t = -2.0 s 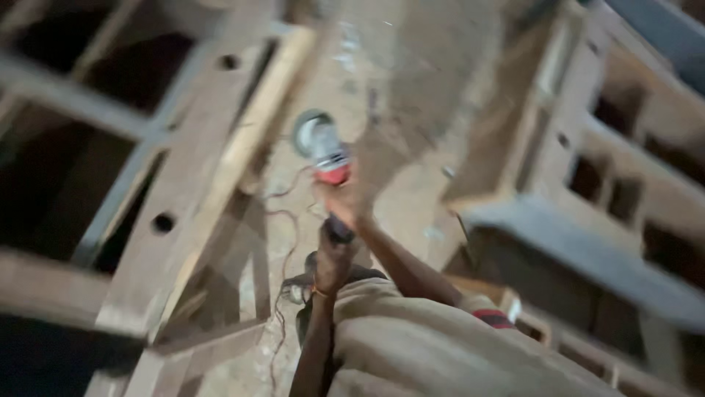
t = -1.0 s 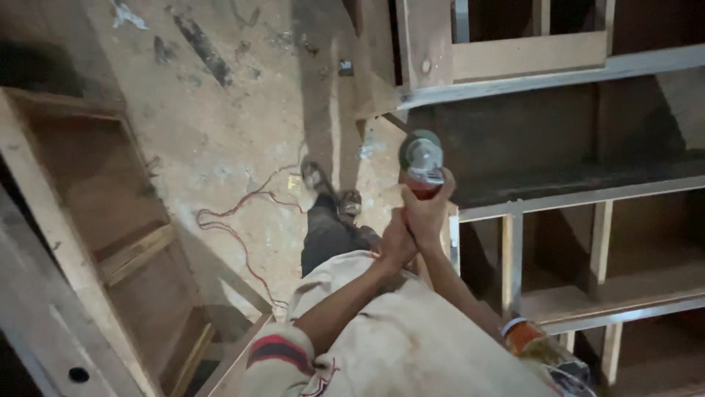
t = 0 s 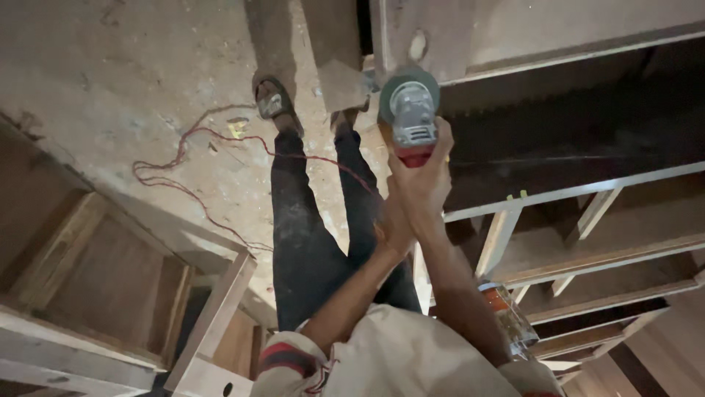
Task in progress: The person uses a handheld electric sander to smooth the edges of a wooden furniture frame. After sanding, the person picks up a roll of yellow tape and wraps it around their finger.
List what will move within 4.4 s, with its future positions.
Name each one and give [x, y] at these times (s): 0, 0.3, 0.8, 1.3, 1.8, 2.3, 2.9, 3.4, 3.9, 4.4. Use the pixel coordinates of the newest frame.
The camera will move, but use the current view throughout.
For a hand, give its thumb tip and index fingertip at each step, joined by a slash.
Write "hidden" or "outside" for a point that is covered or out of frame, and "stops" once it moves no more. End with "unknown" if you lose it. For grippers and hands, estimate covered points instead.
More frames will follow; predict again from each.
red angle grinder sander: [413, 141] [478, 133] [415, 150] [522, 143] [296, 17] hidden hidden hidden hidden hidden
left hand: [433, 198]/[412, 177] [472, 192]/[452, 175] [439, 192]/[415, 172] [497, 206]/[478, 181] [315, 175]/[263, 108] unknown
right hand: [391, 151]/[440, 120] [450, 142]/[505, 117] [394, 161]/[439, 128] [492, 147]/[557, 135] [217, 58]/outside unknown

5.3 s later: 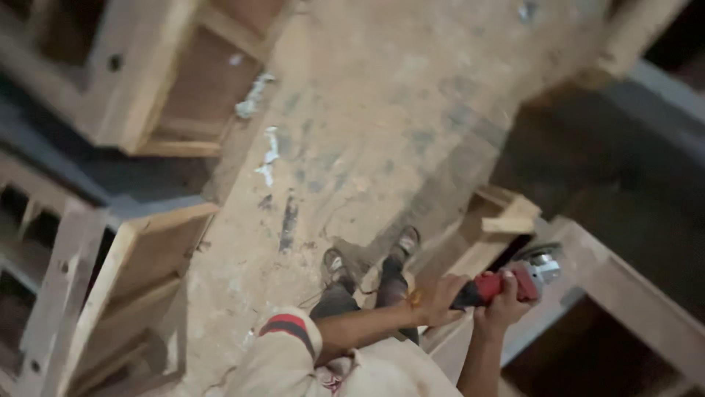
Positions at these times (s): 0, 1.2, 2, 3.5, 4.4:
red angle grinder sander: [513, 282] [7, 383] outside outside outside
left hand: [465, 314]/[471, 278] [173, 344]/[162, 312] [50, 307]/[54, 296] [25, 190]/[25, 200] outside
right hand: [504, 273]/[516, 275] [162, 249]/[161, 241] [25, 285]/[39, 284] outside/[1, 119] outside

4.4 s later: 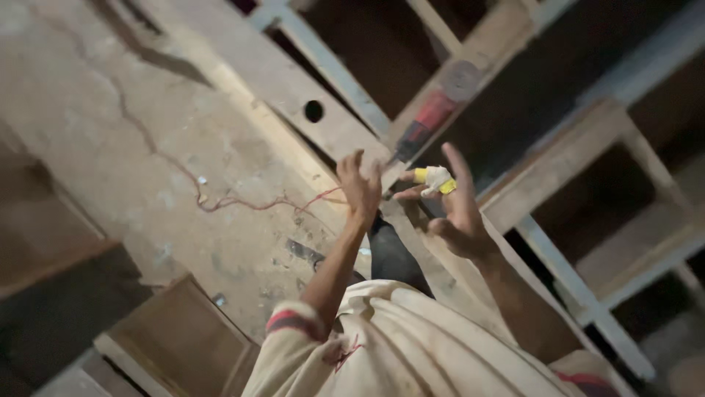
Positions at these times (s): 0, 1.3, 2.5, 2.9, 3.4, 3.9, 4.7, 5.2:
strip of yellow tape: [447, 186] hidden outside outside outside outside outside outside
white cloth bandage: [436, 180] hidden outside outside outside outside outside outside
left hand: [375, 161]/[361, 148] outside outside outside outside outside outside outside
right hand: [438, 229]/[446, 144] outside outside outside outside outside outside outside

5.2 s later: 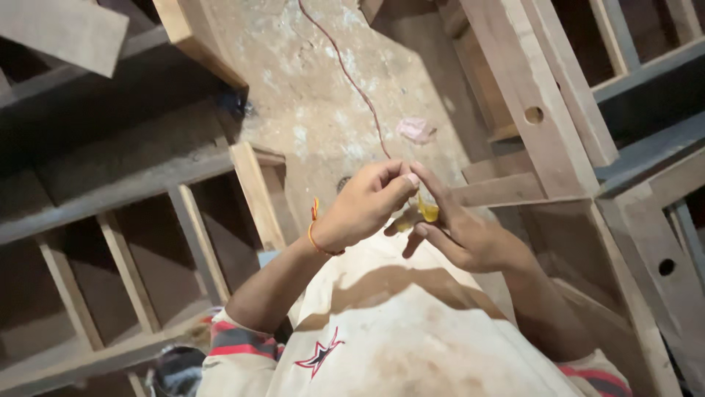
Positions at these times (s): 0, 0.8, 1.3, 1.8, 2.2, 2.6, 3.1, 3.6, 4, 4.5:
strip of yellow tape: [426, 205] outside outside outside outside outside outside outside outside outside
white cloth bandage: [450, 221] outside outside outside outside outside outside outside outside outside
left hand: [415, 178]/[411, 194] outside outside outside outside outside outside outside outside outside
right hand: [421, 230]/[419, 165] outside outside outside outside outside outside outside outside outside

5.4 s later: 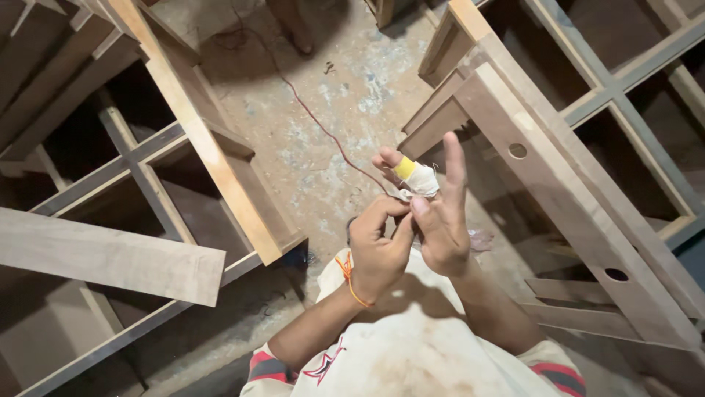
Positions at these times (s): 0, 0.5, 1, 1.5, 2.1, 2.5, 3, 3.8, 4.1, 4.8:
strip of yellow tape: [415, 222] [453, 210] [462, 213] [443, 234] [420, 185] [408, 159] stops
white cloth bandage: [421, 181] [484, 181] [503, 174] [528, 160] [528, 179] [533, 195] [555, 201] [579, 192] [567, 185] [543, 186]
left hand: [415, 213]/[412, 208] [479, 218]/[464, 217] [490, 225]/[479, 231] [466, 282]/[468, 240] [513, 213]/[508, 201] [524, 227]/[521, 215] [523, 218]/[543, 200] [515, 231]/[525, 219] [526, 234]/[530, 210] [521, 212]/[522, 195]
right hand: [418, 198]/[452, 135] [529, 191]/[527, 126] [520, 190]/[559, 125] [596, 169]/[566, 111] [568, 191]/[564, 130] [557, 190]/[564, 137] [585, 194]/[584, 133] [621, 189]/[647, 134] [630, 207]/[639, 132] [625, 216]/[592, 132]

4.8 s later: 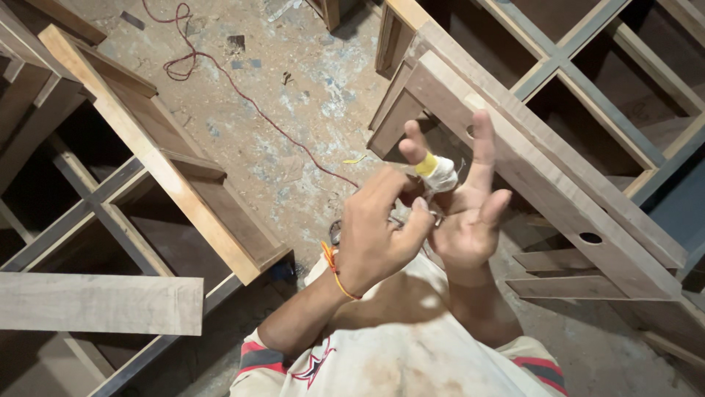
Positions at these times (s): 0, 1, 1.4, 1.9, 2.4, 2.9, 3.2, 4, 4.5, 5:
white cloth bandage: [441, 175] [443, 171] [443, 167] [436, 161] [434, 165] [441, 165] [441, 165] [441, 164] [414, 174] [408, 198]
left hand: [424, 204]/[423, 186] [430, 203]/[425, 186] [413, 188]/[419, 175] [425, 185]/[419, 171] [420, 186]/[416, 172] [426, 185]/[420, 170] [426, 181]/[417, 172] [415, 182]/[409, 167] [371, 164]/[374, 163] [359, 166]/[359, 153]
right hand: [511, 195]/[481, 114] [526, 191]/[475, 109] [526, 180]/[478, 108] [486, 200]/[476, 112] [471, 213]/[474, 117] [491, 214]/[483, 115] [489, 219]/[492, 120] [511, 197]/[480, 107] [517, 172]/[443, 120] [473, 230]/[417, 155]

